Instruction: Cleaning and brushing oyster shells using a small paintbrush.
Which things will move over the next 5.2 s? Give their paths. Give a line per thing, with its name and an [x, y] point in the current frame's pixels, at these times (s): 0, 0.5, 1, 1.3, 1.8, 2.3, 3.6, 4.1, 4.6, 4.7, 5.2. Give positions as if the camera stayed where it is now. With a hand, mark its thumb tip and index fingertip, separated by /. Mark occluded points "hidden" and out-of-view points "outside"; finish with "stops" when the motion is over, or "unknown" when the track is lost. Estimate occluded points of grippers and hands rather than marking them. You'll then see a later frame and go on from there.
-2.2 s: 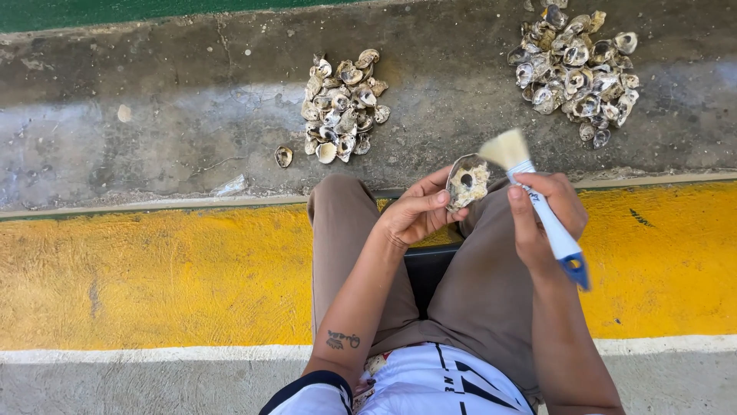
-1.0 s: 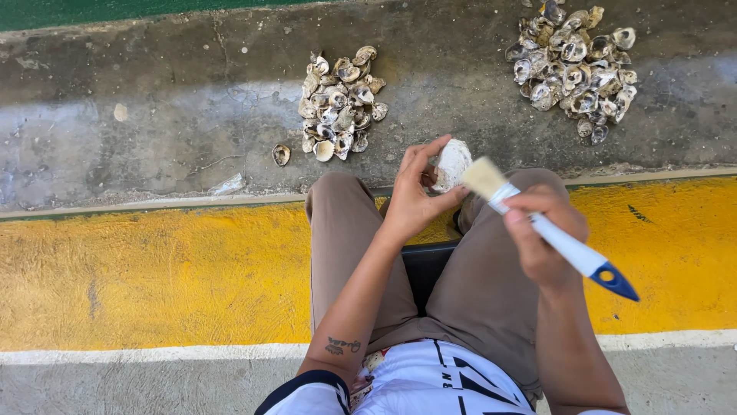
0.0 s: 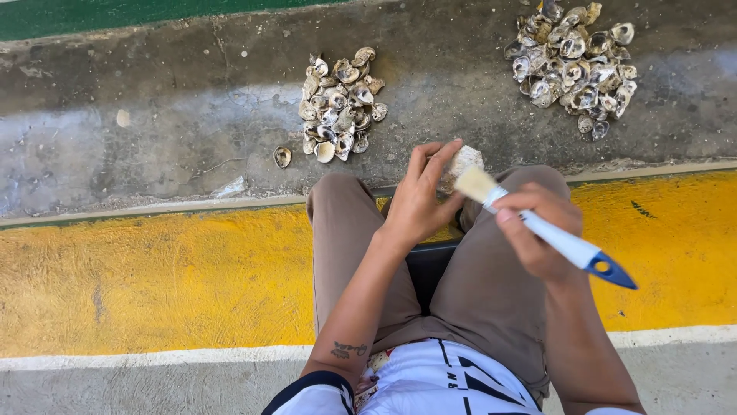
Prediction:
white and blue paintbrush: [541, 227] [512, 228] [503, 223] [538, 189] [539, 192] [522, 199] [504, 205] [516, 199] [507, 216] [490, 222] [505, 206]
round white oyster shell: [463, 167] [452, 160] [452, 161] [447, 169] [448, 166] [438, 163] [415, 152] [426, 155] [429, 147] [433, 148] [436, 152]
left hand: [461, 195]/[458, 140] [453, 192]/[442, 130] [451, 191]/[439, 133] [457, 185]/[439, 135] [455, 183]/[443, 140] [451, 179]/[433, 146] [403, 157]/[397, 147] [409, 157]/[407, 146] [415, 154]/[408, 143] [415, 155]/[411, 142] [420, 154]/[417, 143]
right hand: [501, 208]/[501, 207] [474, 212]/[474, 209] [469, 210]/[469, 204] [509, 169]/[505, 169] [512, 172]/[509, 172] [493, 183]/[491, 179] [483, 191]/[480, 178] [494, 180]/[496, 172] [481, 201]/[481, 195] [460, 206]/[461, 199] [478, 185]/[479, 176]

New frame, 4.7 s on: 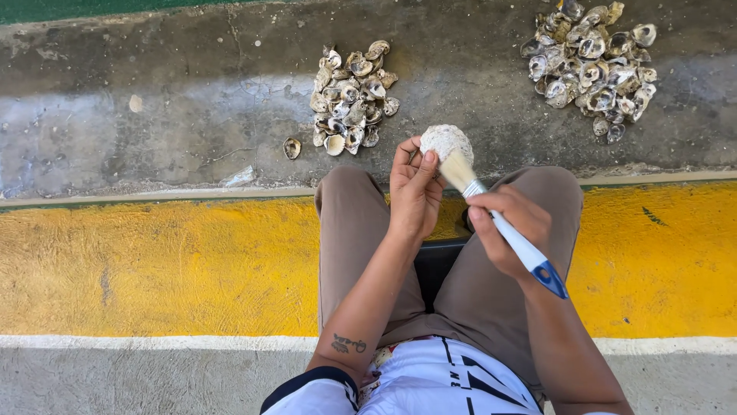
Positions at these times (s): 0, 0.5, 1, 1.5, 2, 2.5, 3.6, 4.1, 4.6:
white and blue paintbrush: [502, 224] [519, 208] [542, 207] [518, 220] [505, 219] [509, 211] [503, 225] [497, 216] [488, 206]
left hand: [428, 153]/[424, 140] [433, 152]/[430, 141] [436, 154]/[424, 118] [425, 148]/[415, 132] [429, 147]/[431, 127] [429, 149]/[435, 130] [425, 143]/[458, 149] [427, 146]/[457, 147] [416, 152]/[448, 151]
right hand: [472, 206]/[473, 200] [492, 186]/[493, 176] [517, 190]/[517, 184] [494, 204]/[496, 194] [481, 202]/[481, 191] [483, 196]/[486, 176] [474, 210]/[474, 192] [468, 203]/[468, 185] [460, 194]/[467, 175]

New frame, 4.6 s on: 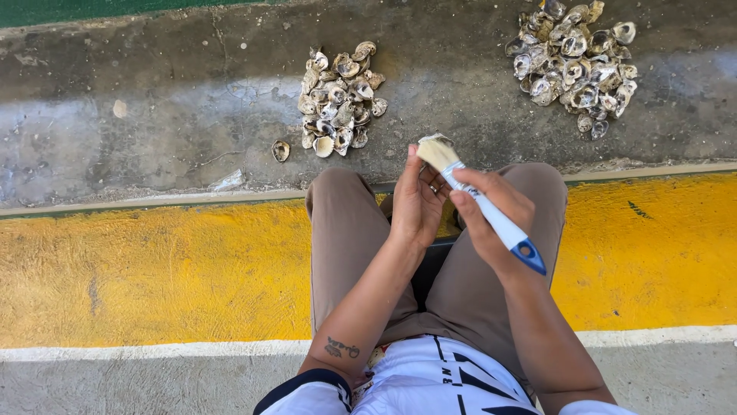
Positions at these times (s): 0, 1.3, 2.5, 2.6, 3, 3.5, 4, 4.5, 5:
white and blue paintbrush: [480, 204] [475, 216] [484, 211] [498, 203] [487, 203] [508, 201] [503, 207] [504, 218] [495, 216]
round white oyster shell: [435, 146] [419, 149] [435, 145] [434, 144] [433, 145] [442, 149] [441, 146] [446, 150] [438, 142]
left hand: [408, 151]/[439, 150] [399, 149]/[438, 144] [410, 151]/[454, 140] [407, 149]/[451, 142] [408, 150]/[448, 145] [423, 154]/[453, 143] [421, 154]/[449, 142] [418, 154]/[441, 144] [416, 158]/[428, 136]
right hand: [452, 192]/[458, 174] [446, 203]/[451, 184] [462, 196]/[469, 173] [476, 184]/[484, 163] [464, 189]/[468, 162] [478, 183]/[487, 162] [476, 188]/[476, 181] [473, 199]/[469, 187] [465, 197]/[461, 188]

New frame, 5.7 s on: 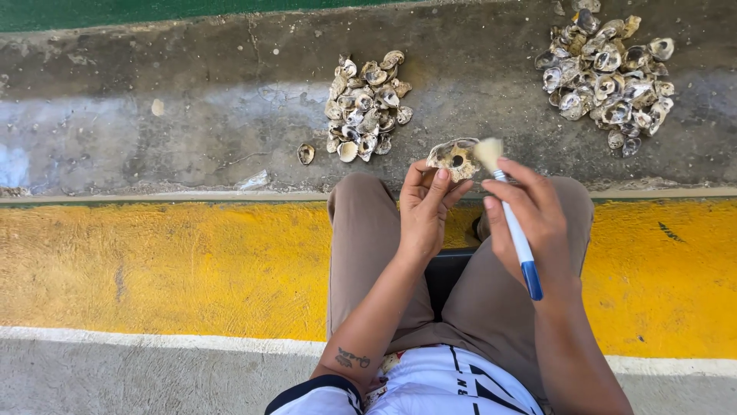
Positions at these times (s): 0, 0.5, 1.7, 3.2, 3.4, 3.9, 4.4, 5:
white and blue paintbrush: [512, 218] [536, 226] [546, 233] [539, 231] [540, 244] [561, 245] [548, 238] [554, 231]
round white oyster shell: [455, 159] [470, 168] [462, 166] [477, 184] [476, 178] [480, 177] [475, 171] [474, 173]
left hand: [441, 173]/[443, 167] [463, 184]/[450, 153] [451, 188]/[430, 162] [462, 195]/[463, 162] [459, 193]/[459, 160] [461, 193]/[461, 161] [457, 189]/[452, 157] [459, 190]/[452, 157]
right hand: [490, 200]/[488, 184] [507, 203]/[509, 188] [513, 210]/[514, 196] [502, 203]/[516, 190] [498, 221]/[509, 205] [515, 219]/[522, 203] [508, 211]/[524, 198] [518, 198]/[532, 189]

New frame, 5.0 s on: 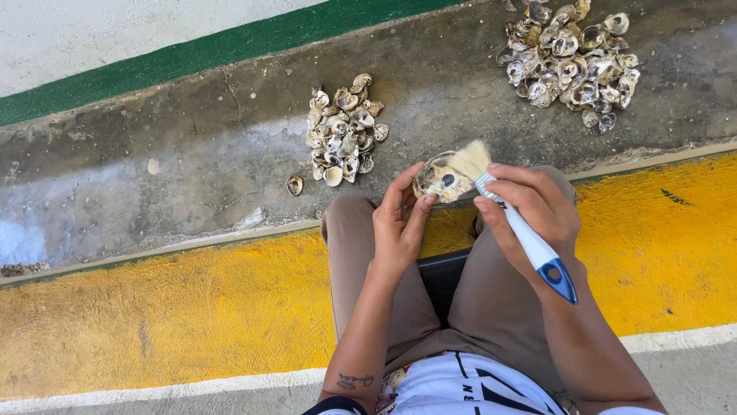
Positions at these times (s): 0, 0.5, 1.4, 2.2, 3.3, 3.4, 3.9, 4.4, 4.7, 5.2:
white and blue paintbrush: [518, 222] [517, 225] [492, 220] [477, 254] [504, 236] [511, 222] [500, 230] [499, 211] [495, 196] [582, 164]
round white oyster shell: [443, 178] [414, 171] [408, 165] [418, 173] [431, 175] [429, 173] [435, 176] [428, 174] [396, 166] [353, 122]
left hand: [432, 196]/[420, 166] [393, 177]/[422, 174] [380, 177]/[398, 187] [396, 177]/[405, 180] [417, 191]/[414, 209] [419, 193]/[413, 210] [422, 201]/[416, 211] [422, 198]/[416, 210] [389, 188]/[392, 199] [353, 185]/[329, 165]
right hand: [478, 196]/[490, 186] [482, 213]/[484, 197] [458, 202]/[463, 199] [441, 253]/[443, 237] [466, 219]/[470, 209] [479, 201]/[482, 201] [466, 206]/[469, 206] [470, 185]/[472, 187] [469, 178]/[473, 176] [567, 137]/[562, 139]

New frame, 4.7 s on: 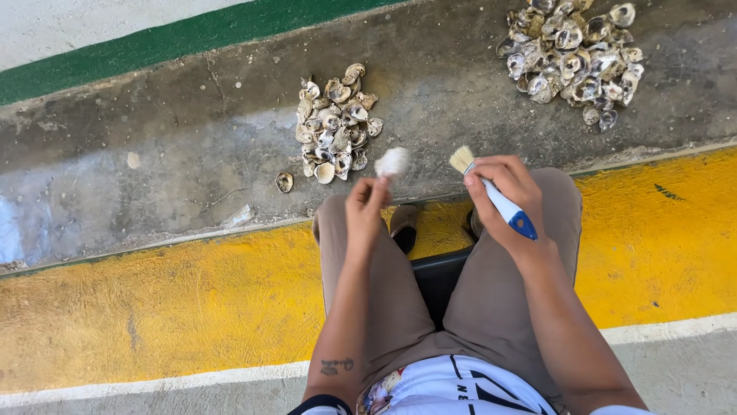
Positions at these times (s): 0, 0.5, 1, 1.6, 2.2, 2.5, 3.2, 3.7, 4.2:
white and blue paintbrush: [495, 195] [584, 161] [578, 107] [571, 86] [513, 155] [605, 182] [592, 216] [541, 219] [492, 249]
round white oyster shell: [393, 163] [347, 117] stops
oblong grey-white oyster shell: hidden hidden hidden [540, 68] [463, 137] [475, 162] [465, 133] [473, 150] [437, 144]
left hand: [383, 182]/[386, 192] [345, 176]/[319, 155] [350, 184]/[337, 166] [358, 183]/[349, 171] [470, 158]/[456, 116] [474, 164]/[469, 147] [478, 149]/[455, 132] [474, 171]/[468, 150] [418, 149]/[433, 146]
right hand: [469, 176]/[473, 173] [570, 132]/[564, 135] [565, 104]/[573, 94] [547, 81]/[549, 79] [488, 149]/[478, 139] [626, 158]/[573, 128] [549, 198]/[558, 178] [505, 204]/[508, 186] [466, 229]/[465, 215]

